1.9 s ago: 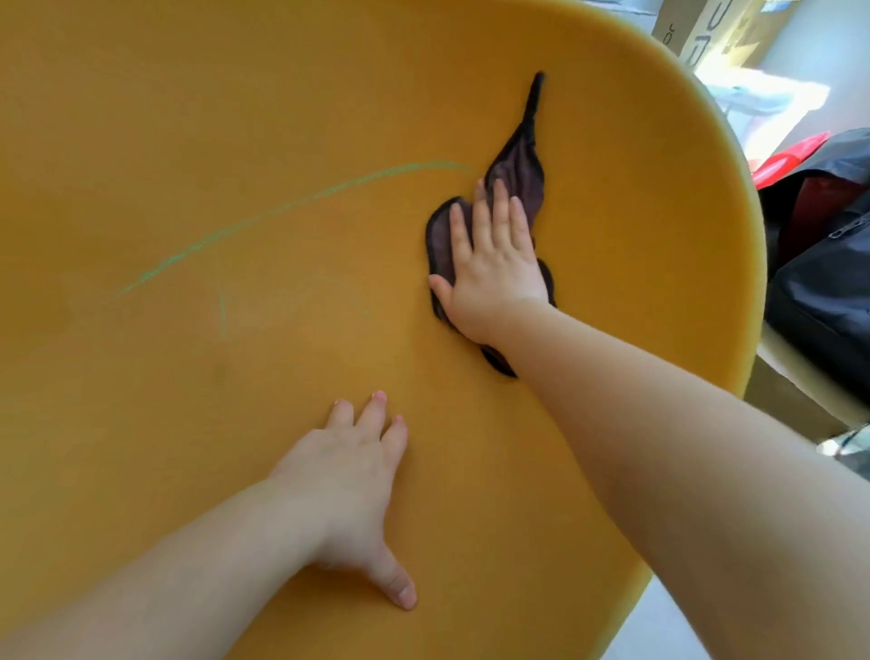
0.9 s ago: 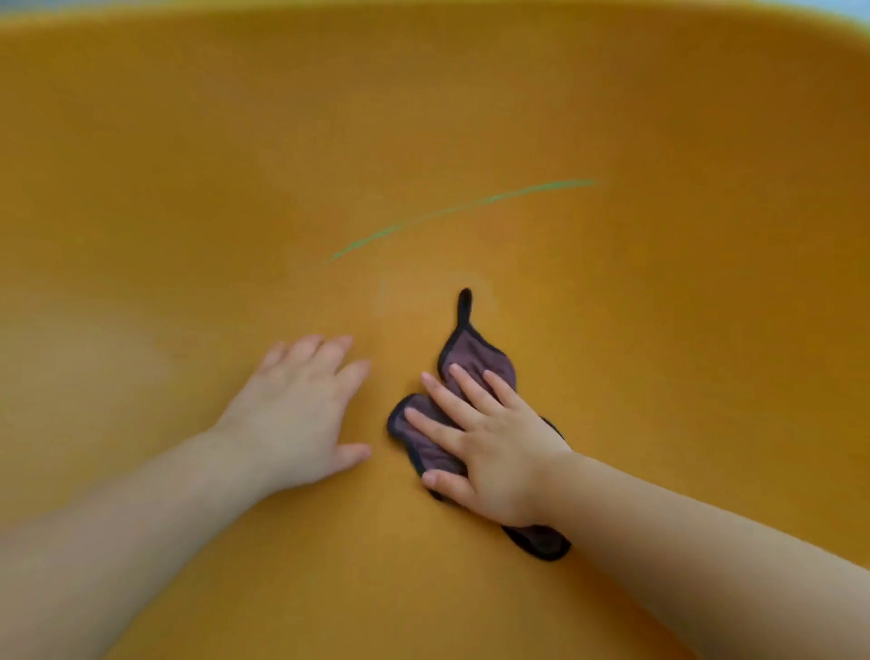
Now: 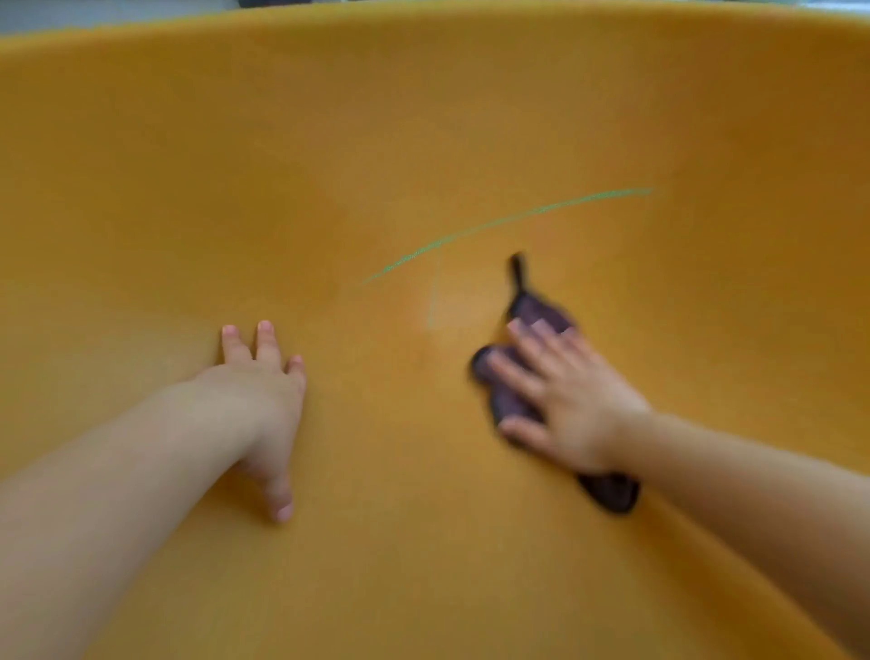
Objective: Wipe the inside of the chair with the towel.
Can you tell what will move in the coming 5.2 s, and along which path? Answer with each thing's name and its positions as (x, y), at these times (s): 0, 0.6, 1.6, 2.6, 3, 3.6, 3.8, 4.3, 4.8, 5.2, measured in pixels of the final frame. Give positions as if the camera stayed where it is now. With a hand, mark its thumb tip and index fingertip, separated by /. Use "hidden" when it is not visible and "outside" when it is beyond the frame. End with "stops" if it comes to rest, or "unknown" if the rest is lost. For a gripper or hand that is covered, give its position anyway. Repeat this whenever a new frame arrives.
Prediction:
purple towel with black trim: (546, 388) (435, 546) (665, 380) (552, 303) (575, 335) (460, 387) (614, 238) (482, 327) (456, 315) (475, 316)
left hand: (294, 518)/(301, 347) (279, 547)/(298, 359) (304, 555)/(308, 367) (336, 450)/(320, 274) (337, 448)/(317, 274) (336, 449)/(321, 279) (336, 451)/(322, 281) (340, 452)/(335, 286) stops
right hand: (504, 418)/(494, 347) (387, 617)/(362, 514) (597, 396)/(628, 332) (489, 297)/(546, 249) (532, 356)/(548, 287) (421, 406)/(432, 334) (549, 257)/(603, 200) (438, 345)/(460, 273) (395, 356)/(419, 282) (422, 354)/(455, 294)

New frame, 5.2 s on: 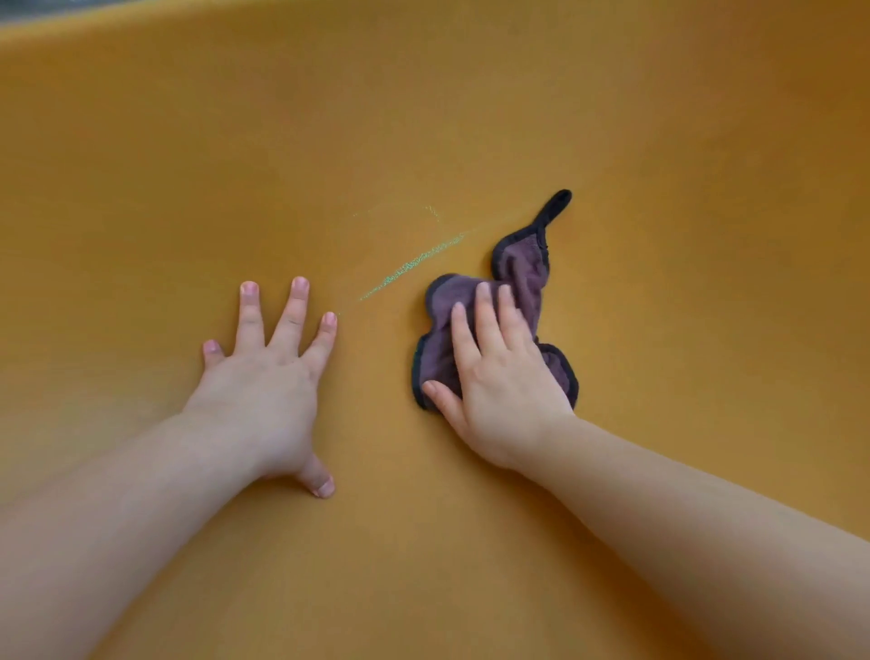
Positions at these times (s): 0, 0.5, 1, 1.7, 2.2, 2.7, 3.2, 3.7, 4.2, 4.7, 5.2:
purple towel with black trim: (492, 327) (455, 299) (451, 283) (587, 214) (532, 371) (441, 304) (348, 285) (155, 218) (62, 161) (599, 236) (686, 341)
left hand: (345, 500)/(334, 310) (341, 496)/(335, 310) (338, 493)/(332, 311) (337, 491)/(334, 314) (317, 473)/(310, 296) outside outside outside outside outside (369, 483)/(383, 295)
right hand: (434, 375)/(467, 302) (402, 363)/(401, 276) (416, 332)/(403, 251) (482, 245)/(543, 163) (443, 414)/(483, 316) (327, 297)/(416, 240) (264, 336)/(277, 242) (76, 272)/(45, 160) outside (521, 247)/(573, 197) (606, 371)/(607, 303)

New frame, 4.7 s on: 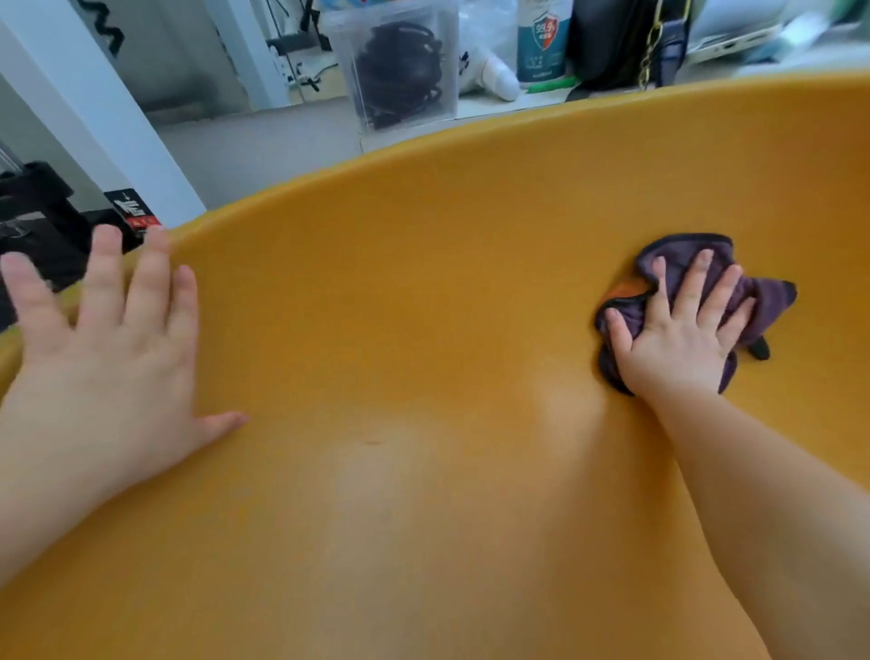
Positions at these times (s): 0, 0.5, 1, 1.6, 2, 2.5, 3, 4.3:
purple towel with black trim: (687, 310) (771, 413) (625, 259) (605, 229) (802, 181) (525, 183) outside outside
left hand: (234, 433)/(162, 269) (482, 507)/(494, 351) (473, 529)/(493, 368) (474, 526)/(498, 368) (478, 529)/(501, 370) (470, 524)/(498, 372) (478, 531)/(499, 373) outside/(552, 532)
right hand: (612, 315)/(662, 273) (692, 433)/(692, 369) (558, 279)/(578, 224) (531, 250)/(563, 187) (712, 244)/(729, 163) (467, 232)/(475, 164) (770, 279)/(822, 180) outside

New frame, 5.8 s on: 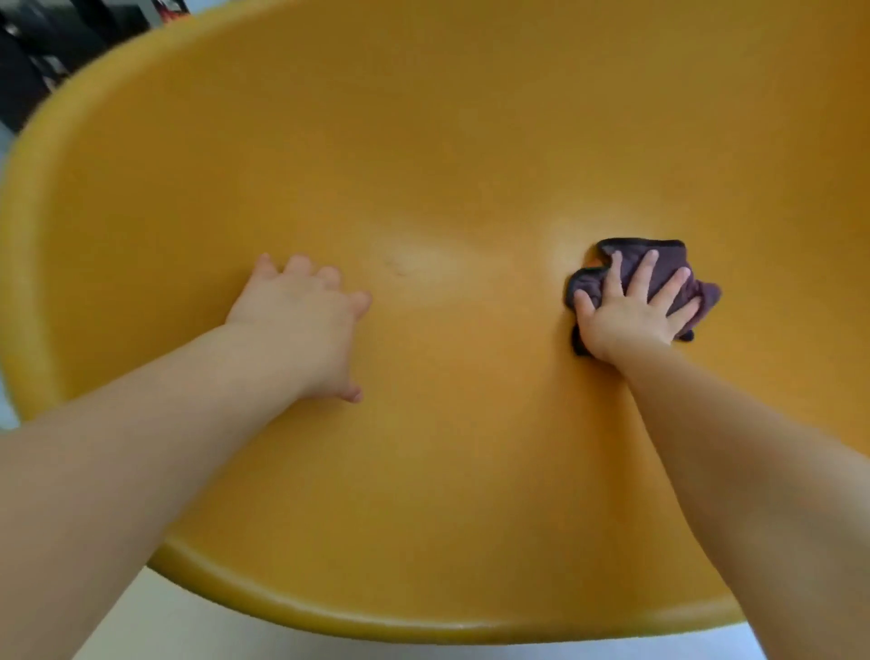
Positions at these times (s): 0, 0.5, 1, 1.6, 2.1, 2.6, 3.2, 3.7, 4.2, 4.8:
purple towel with black trim: (636, 295) (385, 427) (402, 498) (219, 300) (170, 285) outside hidden hidden hidden hidden
yellow plastic chair: (489, 286) (489, 286) (489, 286) (649, 228) (640, 280) (708, 360) (687, 444) (652, 489) (666, 529) (707, 620)
left hand: (373, 393)/(361, 300) (254, 276)/(249, 142) (176, 227)/(96, 75) outside (10, 209)/(64, 187) (143, 378)/(327, 302) unknown
right hand: (578, 291)/(614, 261) (336, 441)/(342, 395) (407, 461)/(379, 450) (250, 242)/(229, 197) (14, 392)/(144, 193) outside unknown

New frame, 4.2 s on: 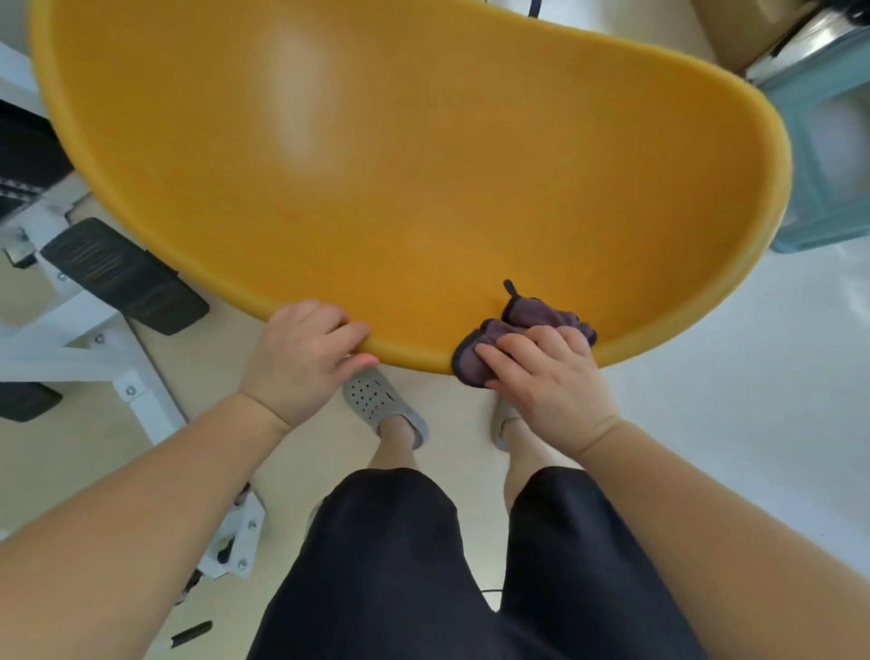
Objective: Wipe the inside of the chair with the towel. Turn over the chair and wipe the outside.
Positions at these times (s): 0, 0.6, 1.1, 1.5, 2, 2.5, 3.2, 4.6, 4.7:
purple towel with black trim: (523, 337) (645, 326) (638, 311) (543, 147) outside outside (591, 188) outside outside
yellow plastic chair: (401, 177) (436, 202) (428, 202) (340, 129) (297, 20) (282, 5) outside (421, 42) (425, 40)
left hand: (374, 351)/(356, 330) (435, 415)/(402, 366) (378, 398)/(341, 383) (318, 304)/(284, 302) (304, 166)/(266, 174) (320, 136)/(290, 126) (524, 27)/outside outside outside
right hand: (493, 360)/(492, 337) (550, 372)/(564, 353) (525, 372)/(552, 341) (453, 235)/(481, 206) (431, 78)/(448, 34) (478, 34)/(466, 14) (620, 101)/(602, 119) outside outside

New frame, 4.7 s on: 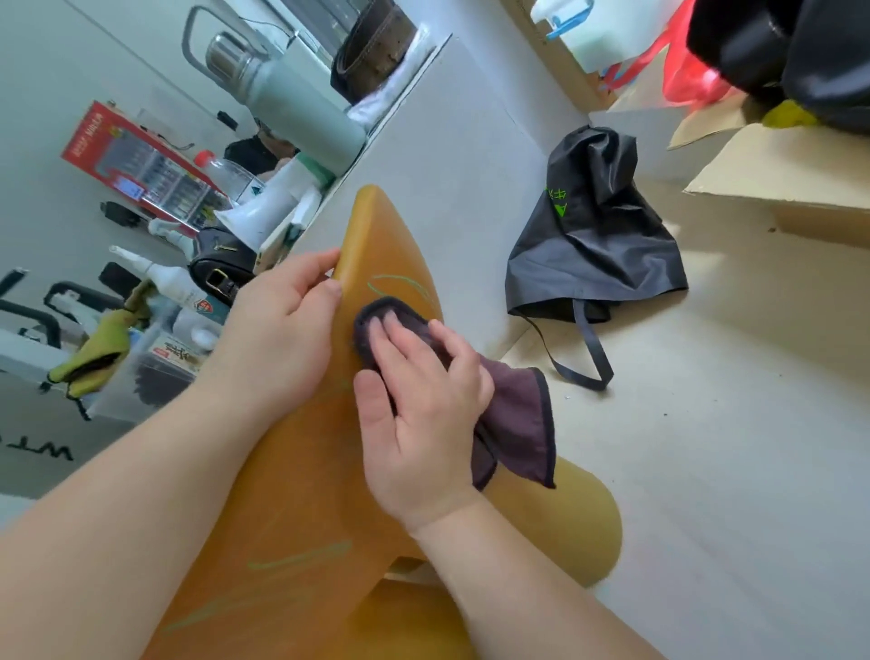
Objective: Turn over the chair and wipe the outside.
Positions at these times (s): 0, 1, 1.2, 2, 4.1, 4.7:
purple towel with black trim: (478, 401) (495, 373) (453, 329) (484, 320) (464, 266) (475, 291)
yellow plastic chair: (347, 504) (367, 448) (371, 449) (370, 438) (413, 335) (419, 309)
left hand: (329, 275)/(355, 239) (329, 267)/(349, 232) (330, 271)/(347, 238) (314, 269)/(360, 235) (365, 180)/(374, 209) (374, 169)/(383, 189)
right hand: (368, 361)/(371, 317) (438, 297)/(441, 289) (384, 308)/(386, 248) (405, 222)/(414, 234) (409, 216)/(401, 208) (431, 260)/(425, 245)

